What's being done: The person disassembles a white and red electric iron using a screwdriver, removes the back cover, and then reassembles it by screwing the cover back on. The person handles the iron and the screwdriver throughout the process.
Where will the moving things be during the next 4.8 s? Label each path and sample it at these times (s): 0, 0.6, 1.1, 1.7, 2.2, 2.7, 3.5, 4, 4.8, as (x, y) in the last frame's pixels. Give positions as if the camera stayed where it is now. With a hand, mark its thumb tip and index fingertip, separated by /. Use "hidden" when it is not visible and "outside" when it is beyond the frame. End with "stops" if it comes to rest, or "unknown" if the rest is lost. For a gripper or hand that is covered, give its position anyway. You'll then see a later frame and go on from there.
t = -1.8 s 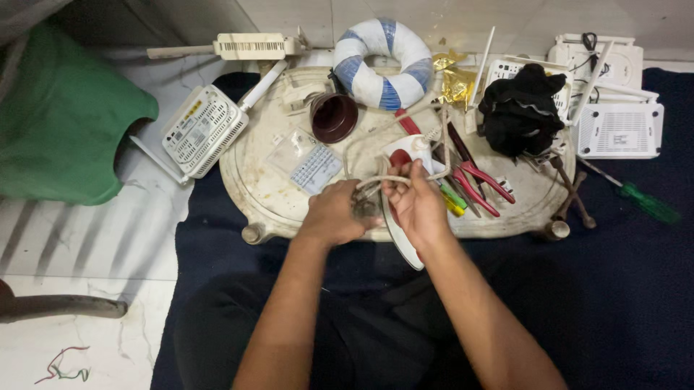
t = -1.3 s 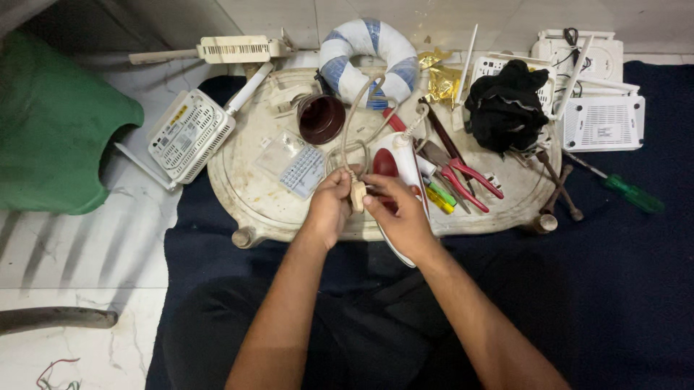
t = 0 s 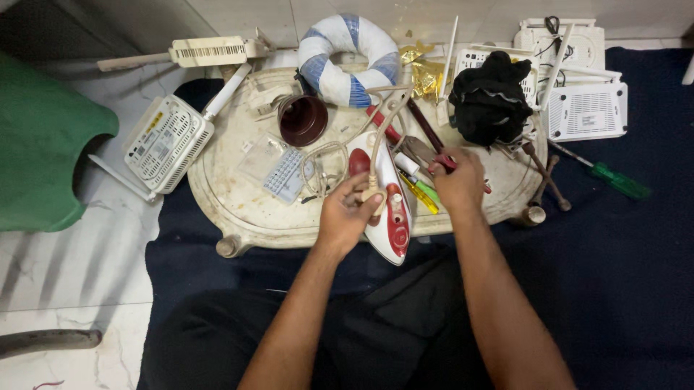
beige power plug with cord: (371, 197) (393, 190) (405, 189) (363, 176) (374, 180) (361, 181) stops
yellow screwdriver: (422, 196) (411, 194) (427, 191) (460, 184) (401, 172) (412, 178) (405, 178) (403, 178) (399, 185)
left hand: (379, 199)/(372, 176) (388, 202)/(382, 175) (402, 213)/(388, 186) (360, 176)/(356, 159) (369, 187)/(370, 163) (363, 189)/(363, 163) (363, 187)/(364, 162) (365, 185)/(366, 163) (353, 168)/(356, 172)
right hand: (437, 167)/(441, 157) (420, 197)/(428, 186) (414, 202)/(423, 198) (458, 198)/(454, 195) (376, 190)/(388, 167) (402, 185)/(400, 178) (400, 187)/(403, 175) (396, 189)/(397, 176) (391, 200)/(403, 192)

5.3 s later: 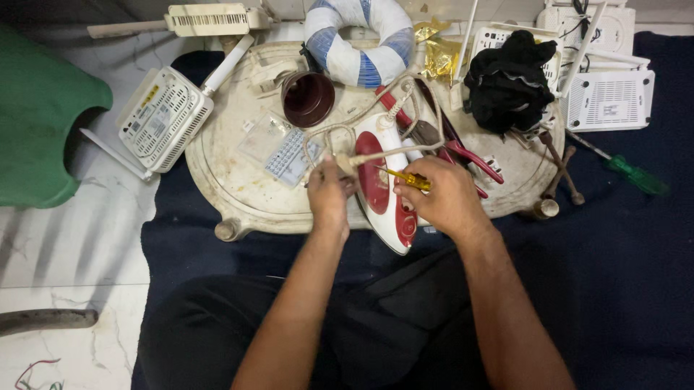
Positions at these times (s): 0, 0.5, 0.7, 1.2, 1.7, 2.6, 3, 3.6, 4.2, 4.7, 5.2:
beige power plug with cord: (340, 166) (362, 174) (368, 175) (378, 184) (377, 184) stops
yellow screwdriver: (409, 179) (411, 176) (422, 176) (417, 189) (419, 188) (442, 204) (450, 175) (444, 188) (455, 189) (452, 190) (458, 185)
left hand: (328, 157)/(333, 162) (378, 175)/(366, 159) (392, 201)/(362, 154) (400, 222)/(375, 161) (401, 210)/(377, 165) (399, 202)/(380, 163) stops
right hand: (398, 192)/(407, 176) (395, 192)/(408, 171) (400, 202)/(410, 174) (402, 240)/(402, 179) (398, 226)/(408, 175) (433, 210)/(434, 193) (433, 181)/(445, 168) (424, 183)/(449, 180) (430, 189)/(447, 186) (426, 191)/(441, 188) (436, 182)/(451, 179)

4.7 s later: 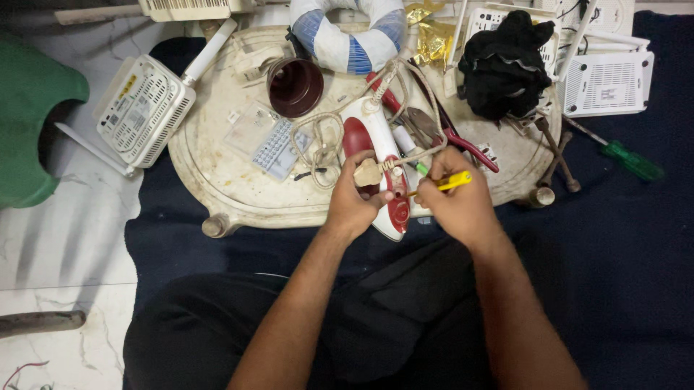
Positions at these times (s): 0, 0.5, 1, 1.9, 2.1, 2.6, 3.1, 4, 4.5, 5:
beige power plug with cord: (368, 173) (368, 172) (368, 173) (347, 156) (362, 166) stops
yellow screwdriver: (447, 183) (454, 178) (457, 177) (463, 152) (454, 151) (459, 148) (451, 136) (453, 134) stops
left hand: (393, 195)/(376, 155) (393, 195)/(376, 154) (393, 186)/(376, 156) (367, 152)/(348, 138) (388, 168)/(358, 142) (389, 170)/(365, 145) (389, 171)/(366, 144) (398, 181)/(369, 147) stops
right hand: (420, 185)/(435, 182) (431, 176)/(446, 172) (433, 173)/(448, 169) (442, 153)/(446, 141) (433, 153)/(439, 140) (415, 162)/(414, 161) (412, 158)/(413, 153) stops

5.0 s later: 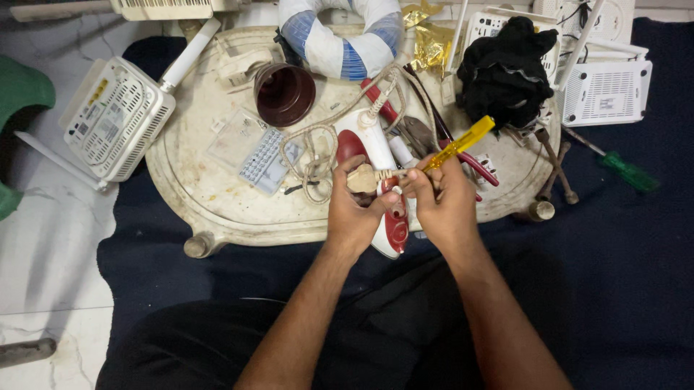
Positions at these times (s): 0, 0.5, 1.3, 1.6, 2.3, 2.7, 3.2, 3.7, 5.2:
yellow screwdriver: (455, 146) (457, 150) (448, 153) (429, 169) (390, 180) (395, 182) (399, 180) (403, 179) (404, 185)
left hand: (396, 195)/(366, 160) (397, 198)/(368, 159) (396, 197)/(369, 158) (391, 197)/(370, 159) (389, 197)/(367, 159) (386, 197)/(367, 158) (386, 195)/(368, 157) (383, 192)/(367, 157) (381, 191)/(366, 156)
right hand: (413, 171)/(418, 168) (411, 173)/(416, 167) (410, 185)/(414, 177) (423, 189)/(419, 182) (399, 197)/(402, 175) (388, 200)/(409, 178) (394, 199)/(407, 177) (392, 199)/(408, 183) (404, 204)/(400, 175)

